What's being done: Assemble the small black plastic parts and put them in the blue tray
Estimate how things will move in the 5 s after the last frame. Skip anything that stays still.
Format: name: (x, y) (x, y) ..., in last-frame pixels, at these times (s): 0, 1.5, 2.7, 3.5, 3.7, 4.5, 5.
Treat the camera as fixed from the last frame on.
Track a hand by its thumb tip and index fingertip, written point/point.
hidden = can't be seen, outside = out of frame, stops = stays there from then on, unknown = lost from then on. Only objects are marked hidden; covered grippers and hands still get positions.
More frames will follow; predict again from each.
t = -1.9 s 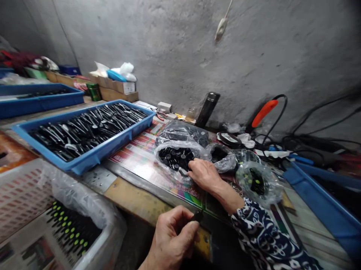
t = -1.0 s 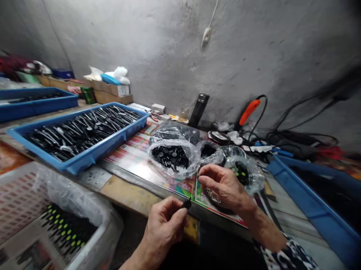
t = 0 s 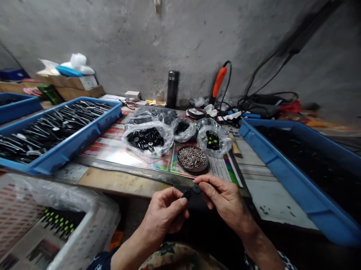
long black plastic stem: (186, 195) (196, 207) (180, 187) (177, 184) (177, 183) (185, 188) (186, 190)
small black plastic disc: (196, 189) (201, 205) (180, 187) (177, 184) (177, 183) (185, 188) (185, 190)
left hand: (190, 197)/(184, 204) (205, 209)/(197, 217) (184, 189)/(175, 194) (180, 186)/(172, 191) (182, 187)/(174, 191) (191, 193)/(183, 198) (192, 196)/(186, 202)
right hand: (200, 183)/(193, 184) (200, 194)/(198, 198) (198, 172)/(195, 166) (197, 170)/(196, 174) (195, 178)/(193, 182) (192, 191)/(189, 197) (186, 192)/(184, 188)

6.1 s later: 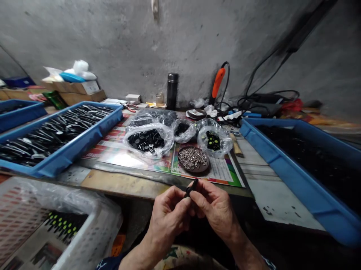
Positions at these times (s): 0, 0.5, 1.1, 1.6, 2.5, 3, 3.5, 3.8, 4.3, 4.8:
long black plastic stem: (190, 190) (195, 201) (193, 195) (195, 199) (192, 185) (185, 178) (182, 176) (185, 180) (194, 188) (194, 190)
small black plastic disc: (190, 191) (196, 200) (193, 196) (195, 198) (192, 186) (184, 178) (182, 177) (185, 180) hidden hidden
small black and green plastic piece: hidden hidden hidden hidden hidden (212, 140) (213, 141) (210, 161) (199, 190) (199, 191)
left hand: (196, 196)/(188, 204) (202, 203)/(193, 210) (200, 201)/(190, 209) (199, 201)/(193, 202) (194, 190)/(192, 189) (186, 180)/(185, 182) (185, 178)/(182, 181) (186, 181)/(182, 184) (193, 190)/(191, 191) (194, 194)/(193, 194)
right hand: (190, 189)/(188, 191) (200, 182)/(196, 197) (190, 197)/(191, 194) (195, 187)/(194, 194) (212, 162)/(210, 169) (215, 142)/(213, 144) (215, 141)/(214, 142) (212, 162)/(210, 163) (198, 191)/(198, 191) (196, 192)/(200, 192)

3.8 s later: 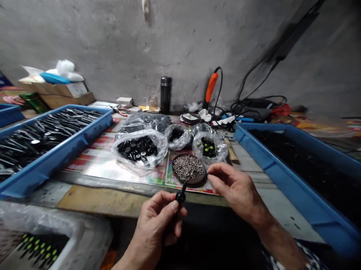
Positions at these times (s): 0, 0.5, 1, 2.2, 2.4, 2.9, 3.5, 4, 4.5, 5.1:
long black plastic stem: (180, 197) (190, 208) (191, 211) (194, 215) (194, 216) (196, 216) (194, 213) (192, 213) (191, 211) (189, 211)
small black and green plastic piece: (207, 173) (196, 211) (196, 214) hidden hidden hidden hidden hidden hidden hidden
left hand: (181, 200)/(177, 201) (189, 211)/(187, 211) (191, 216)/(190, 214) (192, 223)/(192, 224) (189, 224)/(192, 224) (190, 225)/(192, 223) (194, 219)/(190, 215) (193, 220)/(189, 215) (191, 221)/(190, 215) (188, 218)/(187, 212)
right hand: (209, 175)/(207, 175) (195, 212)/(195, 213) (193, 215)/(197, 213) (199, 213)/(200, 203) (203, 211)/(199, 206) (204, 213)/(198, 210) (204, 219)/(198, 218) (202, 221)/(196, 216) (197, 219)/(196, 212) (195, 218)/(194, 215)

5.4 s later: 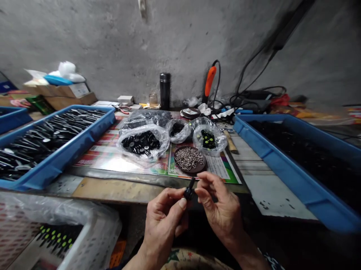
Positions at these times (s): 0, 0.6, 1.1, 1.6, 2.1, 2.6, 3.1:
right hand: (198, 191)/(197, 180) (189, 185)/(190, 165) (185, 191)/(187, 166) (187, 190)/(187, 197) (185, 191)/(186, 198) (183, 195)/(185, 196) (185, 189)/(187, 200)

